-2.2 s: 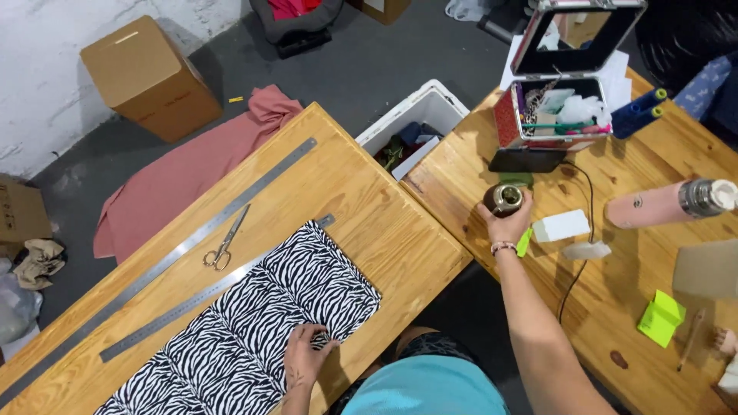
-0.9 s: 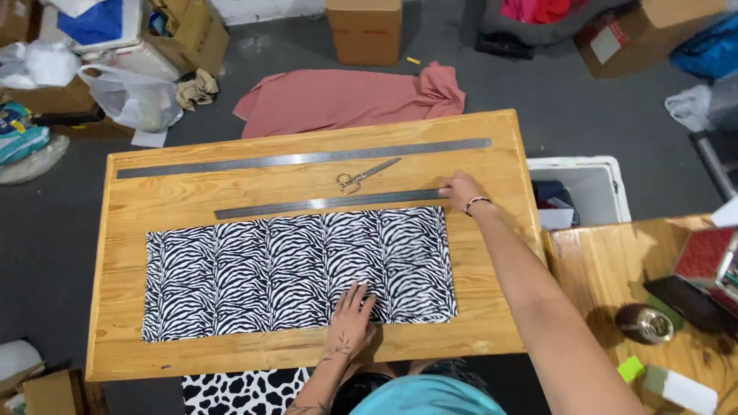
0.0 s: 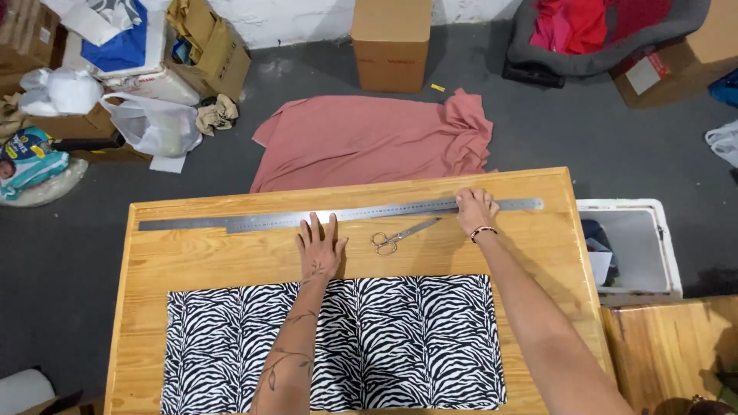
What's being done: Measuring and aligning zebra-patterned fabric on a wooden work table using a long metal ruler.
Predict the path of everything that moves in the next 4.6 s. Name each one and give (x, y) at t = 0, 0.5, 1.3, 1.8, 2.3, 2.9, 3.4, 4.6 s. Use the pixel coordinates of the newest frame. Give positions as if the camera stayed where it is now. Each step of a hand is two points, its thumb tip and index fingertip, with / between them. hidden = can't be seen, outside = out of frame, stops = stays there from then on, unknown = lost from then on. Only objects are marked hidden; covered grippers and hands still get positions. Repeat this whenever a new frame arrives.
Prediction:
zebra-patterned fabric: (334, 345) (334, 345) (334, 345) (334, 345) (326, 348) (334, 380) (331, 346) (338, 323)
long metal ruler: (340, 216) (337, 203) (329, 201) stops
short metal ruler: (355, 213) (350, 200) (342, 195) stops
metal scissors: (400, 236) (400, 236) (440, 246) (531, 289) (537, 297) stops
left hand: (345, 237)/(333, 215) (344, 221)/(330, 201) (395, 410)/(409, 346) (392, 399)/(397, 379) (386, 412)/(388, 400) (331, 362)/(336, 348) (342, 257)/(353, 247) (280, 218)/(270, 223)
right hand: (458, 198)/(460, 198) (466, 207)/(457, 195) (464, 257)/(456, 246) (542, 314)/(544, 303) (476, 376)/(488, 371) (528, 306)/(497, 307) (472, 354)/(496, 332) (490, 357)/(504, 335)

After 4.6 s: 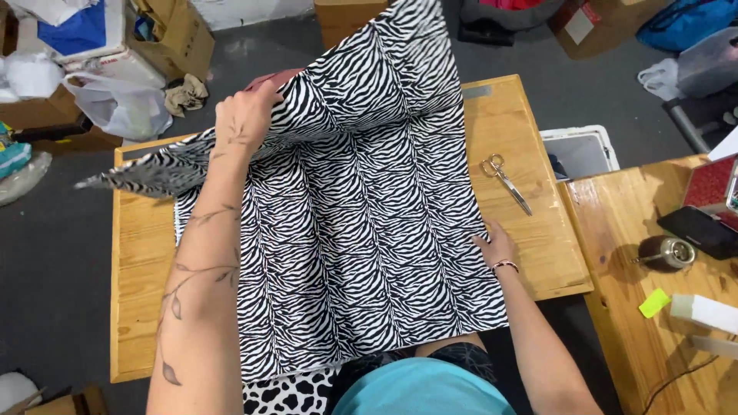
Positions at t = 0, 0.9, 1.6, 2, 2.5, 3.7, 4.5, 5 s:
zebra-patterned fabric: (334, 219) (336, 264) (302, 286) (284, 295) (236, 330) (212, 326) outside outside
left hand: (274, 96)/(265, 103) (469, 305)/(456, 236) (342, 331)/(349, 308) (264, 375)/(258, 357) outside (62, 400)/(47, 399) outside outside
right hand: (472, 235)/(481, 217) (466, 182)/(449, 180) (457, 228)/(449, 219) (425, 202)/(418, 180) (438, 152)/(430, 151) (385, 197)/(390, 179) (593, 320)/(611, 318) (695, 350)/(678, 336)

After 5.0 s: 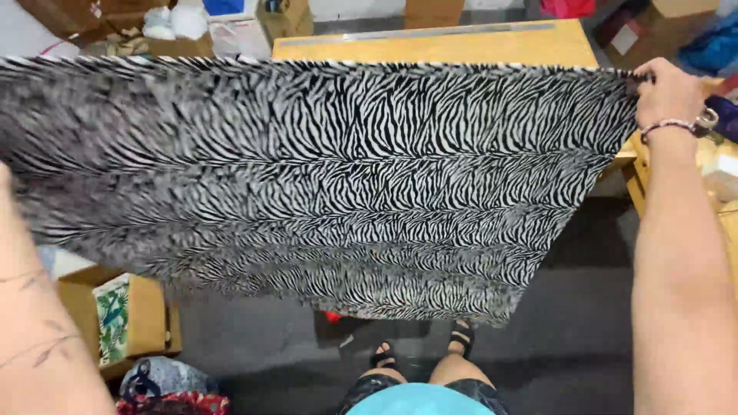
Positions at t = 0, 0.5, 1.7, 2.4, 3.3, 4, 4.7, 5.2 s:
zebra-patterned fabric: (323, 179) (355, 114) (377, 113) (385, 93) stops
long metal ruler: (417, 33) (417, 33) (417, 33) (378, 38) (376, 55) (392, 52) (388, 90) (389, 86)
short metal ruler: (427, 31) (427, 31) (427, 31) (385, 39) (388, 60) (391, 59) (397, 88) (397, 85)
left hand: (30, 139)/(23, 162) (103, 112)/(56, 120) (336, 97)/(306, 92) (337, 101)/(304, 84) (337, 104)/(302, 87) (332, 110)/(298, 91) (333, 112)/(297, 92) (339, 92)/(314, 85)
right hand: (647, 80)/(637, 75) (657, 55)/(654, 48) (534, 85)/(535, 93) (419, 67)/(417, 56) (422, 78)/(417, 73) (432, 73)/(426, 69) (430, 105)/(423, 98) (427, 100)/(426, 95)

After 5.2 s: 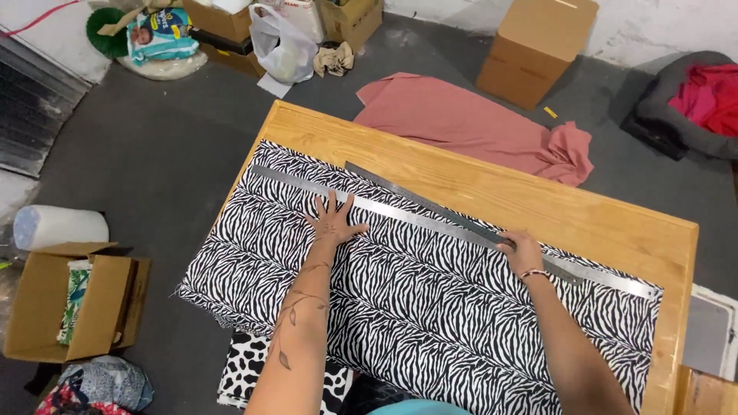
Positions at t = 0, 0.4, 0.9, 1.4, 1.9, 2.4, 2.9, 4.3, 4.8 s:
long metal ruler: (444, 228) (431, 220) (431, 214) (416, 218) (431, 228) (434, 227) (442, 230) (442, 230) (443, 224)
short metal ruler: (459, 218) (456, 200) (449, 194) stops
left hand: (373, 223)/(350, 193) (367, 218)/(350, 189) (370, 222)/(354, 185) (351, 200)/(342, 194) (377, 230)/(360, 208) (386, 231)/(360, 203) (396, 252)/(365, 202) (393, 253)/(363, 202) (392, 243)/(366, 196)
right hand: (494, 243)/(496, 233) (499, 210)/(496, 206) (500, 239)/(518, 223) (528, 262)/(530, 261) (516, 277)/(535, 261) (518, 276)/(535, 259) (518, 276)/(536, 260) (516, 275)/(535, 260) (517, 268)/(538, 253)

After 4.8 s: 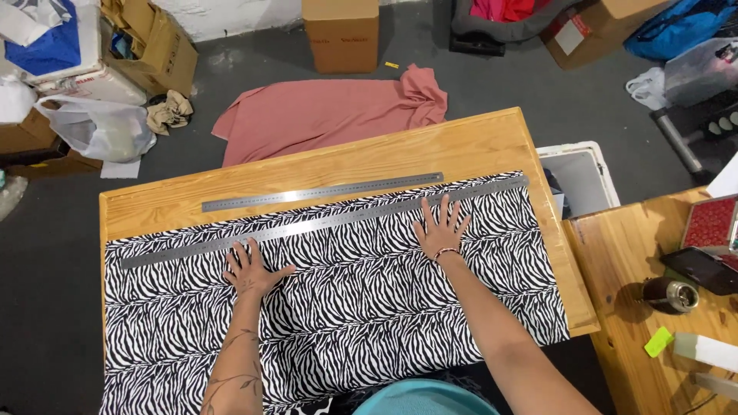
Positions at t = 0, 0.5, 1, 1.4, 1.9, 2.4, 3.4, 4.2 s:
zebra-patterned fabric: (329, 294) (329, 294) (329, 294) (329, 294) (329, 294) (329, 294) (326, 290) (316, 304)
long metal ruler: (327, 222) (328, 194) (326, 169) (323, 161) stops
short metal ruler: (323, 191) (325, 191) (326, 186) (325, 188) (323, 175) (320, 173) (309, 164) (309, 164)
left hand: (297, 265)/(249, 237) (289, 220)/(251, 208) (287, 196)/(251, 184) (285, 187)/(248, 177) (284, 180)/(250, 173) (281, 180)/(253, 173) (461, 305)/(421, 267) (427, 278)/(412, 272)
right hand: (414, 220)/(424, 197) (408, 195)/(421, 172) (402, 171)/(416, 148) (389, 198)/(387, 179) (378, 188)/(384, 168) (381, 184)/(387, 167) (494, 247)/(496, 240) (517, 238)/(531, 226)

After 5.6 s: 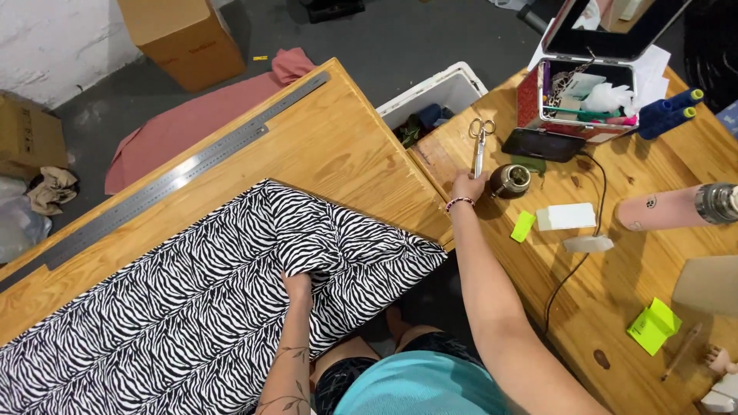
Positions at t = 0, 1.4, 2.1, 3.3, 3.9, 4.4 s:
zebra-patterned fabric: (213, 311) (254, 291) (279, 289) (305, 265) stops
long metal ruler: (167, 179) (151, 179) (151, 178) (391, 225) (479, 267) (527, 270)
short metal ruler: (161, 196) (167, 192) (172, 187) (310, 226) hidden hidden
left hand: (329, 259)/(306, 252) (189, 175)/(181, 154) (193, 164)/(187, 149) (335, 239)/(318, 233) (457, 259)/(454, 247) (493, 239)/(503, 235)
right hand: (463, 174)/(483, 168) (280, 187)/(271, 187) (284, 194)/(276, 193) (408, 221)/(411, 218) (566, 330)/(564, 325) (593, 337)/(581, 341)

